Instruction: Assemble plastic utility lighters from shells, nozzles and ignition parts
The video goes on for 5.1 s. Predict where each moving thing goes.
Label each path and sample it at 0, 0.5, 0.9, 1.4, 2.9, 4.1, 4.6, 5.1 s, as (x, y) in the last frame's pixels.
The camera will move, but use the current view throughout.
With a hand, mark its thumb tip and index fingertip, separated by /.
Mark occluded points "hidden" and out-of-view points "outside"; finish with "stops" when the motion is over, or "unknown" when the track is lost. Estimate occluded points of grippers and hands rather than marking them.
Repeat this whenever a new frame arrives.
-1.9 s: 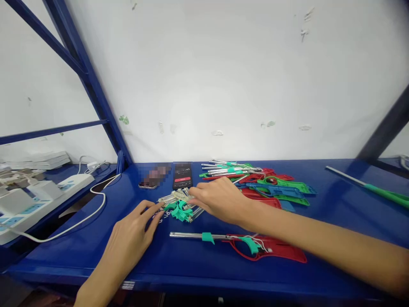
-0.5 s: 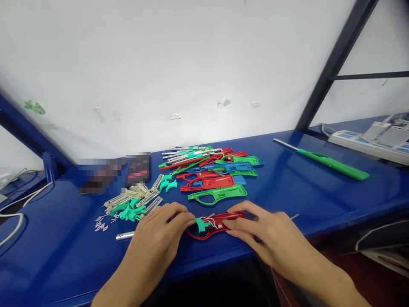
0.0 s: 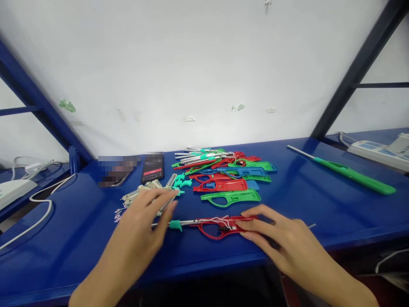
metal nozzle with teal collar and wires: (174, 224) (160, 220) (156, 223) (179, 224) hidden hidden hidden hidden
green utility lighter: (345, 171) (345, 171) (345, 171) (345, 171) (345, 171) (338, 180) (306, 195) (268, 213)
left hand: (176, 203)/(179, 194) (218, 223)/(223, 233) (216, 217)/(218, 227) (185, 221)/(192, 214) (214, 157)/(212, 150) (189, 159)/(195, 161) unknown
right hand: (248, 232)/(235, 230) (246, 232)/(236, 229) (247, 234)/(235, 230) (249, 233)/(236, 228) (248, 231)/(234, 226) (342, 183)/(356, 197) unknown

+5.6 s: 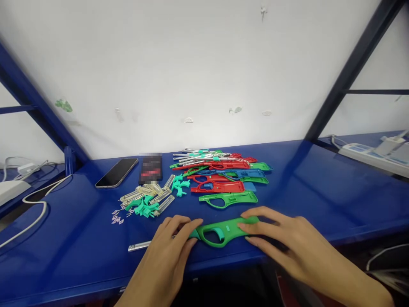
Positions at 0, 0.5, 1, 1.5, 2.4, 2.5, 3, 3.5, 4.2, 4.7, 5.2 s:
green utility lighter: (219, 233) (217, 236) (218, 236) (220, 233) (217, 233) (213, 227) stops
small screwdriver with dark handle: hidden hidden (270, 241) (270, 241) hidden hidden hidden (269, 203) (261, 200) (263, 198) (258, 193)
left hand: (191, 233)/(204, 222) (188, 232)/(199, 233) (179, 234)/(196, 236) (188, 237)/(200, 218) (200, 236)/(205, 228) (202, 240)/(206, 219) (203, 237)/(208, 213) (201, 237)/(207, 214) stops
right hand: (252, 239)/(239, 233) (238, 239)/(229, 225) (243, 237)/(231, 224) (240, 234)/(230, 222) (238, 223)/(236, 231) (232, 219)/(231, 225) (299, 178)/(333, 229) (266, 162)/(292, 207) (262, 153)/(275, 196) (278, 145)/(282, 186) (241, 185)/(252, 185)

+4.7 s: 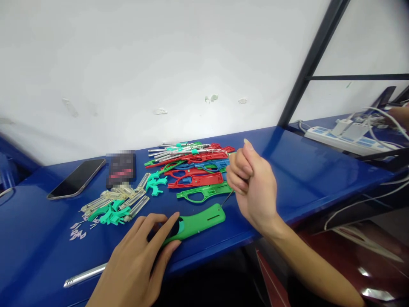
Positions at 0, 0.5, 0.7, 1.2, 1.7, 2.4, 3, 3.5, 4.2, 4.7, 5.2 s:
small screwdriver with dark handle: (235, 189) (225, 186) (224, 182) (236, 184) (224, 186) (224, 188) (224, 207) (226, 187) (227, 190) (223, 185) (228, 183)
right hand: (245, 133)/(252, 175) (206, 180)/(219, 179) (204, 184)/(213, 176) (216, 182)/(218, 176) (217, 178)/(214, 178) (219, 184)/(211, 184) (215, 211)/(214, 213) (224, 179)/(224, 181) (225, 181)/(225, 185) (230, 178)/(219, 171) (229, 174)/(230, 166)

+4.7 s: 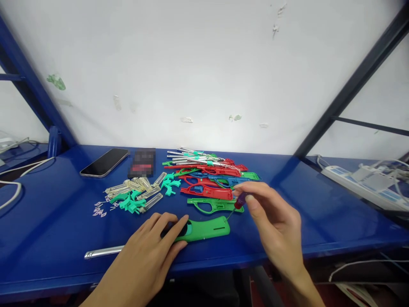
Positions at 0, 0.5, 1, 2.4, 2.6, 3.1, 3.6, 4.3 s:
small screwdriver with dark handle: (240, 202) (244, 201) (247, 205) (248, 206) (246, 204) (248, 205) (249, 205) (242, 204)
right hand: (247, 197)/(241, 189) (247, 193)/(250, 186) (246, 192)/(252, 191) (240, 204)/(248, 201) (246, 201)/(252, 191) (249, 198)/(262, 189) (245, 199)/(263, 190) (245, 204)/(247, 183)

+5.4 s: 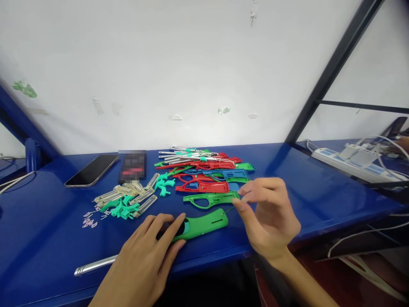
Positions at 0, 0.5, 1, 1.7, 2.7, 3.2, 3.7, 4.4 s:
small screwdriver with dark handle: (243, 200) (243, 199) (241, 200) (238, 203) (236, 195) (239, 196) (239, 196) (244, 204)
right hand: (235, 199)/(243, 197) (237, 196)/(244, 192) (232, 196)/(244, 196) (231, 197)/(243, 189) (241, 191)/(244, 176) (233, 195)/(240, 185) (234, 190)/(241, 180) (219, 198)/(246, 219)

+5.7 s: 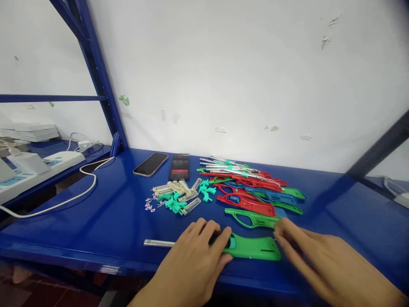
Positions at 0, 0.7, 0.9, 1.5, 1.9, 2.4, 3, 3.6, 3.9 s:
green utility lighter: (235, 245) (236, 245) (234, 246) (234, 242) (233, 244) (237, 247) (239, 253) stops
left hand: (225, 256)/(232, 231) (230, 259)/(230, 233) (229, 259)/(230, 232) (224, 251)/(229, 227) (214, 240)/(224, 232) (203, 243)/(228, 238) (218, 267)/(230, 250) (213, 254)/(228, 250) (216, 255)/(229, 249)
right hand: (300, 252)/(275, 238) (154, 191)/(160, 197) (173, 189)/(181, 197) (261, 252)/(249, 233) (267, 253)/(257, 246) (267, 252)/(255, 239) (264, 260)/(251, 248) (262, 260)/(252, 248) (259, 260)/(251, 246)

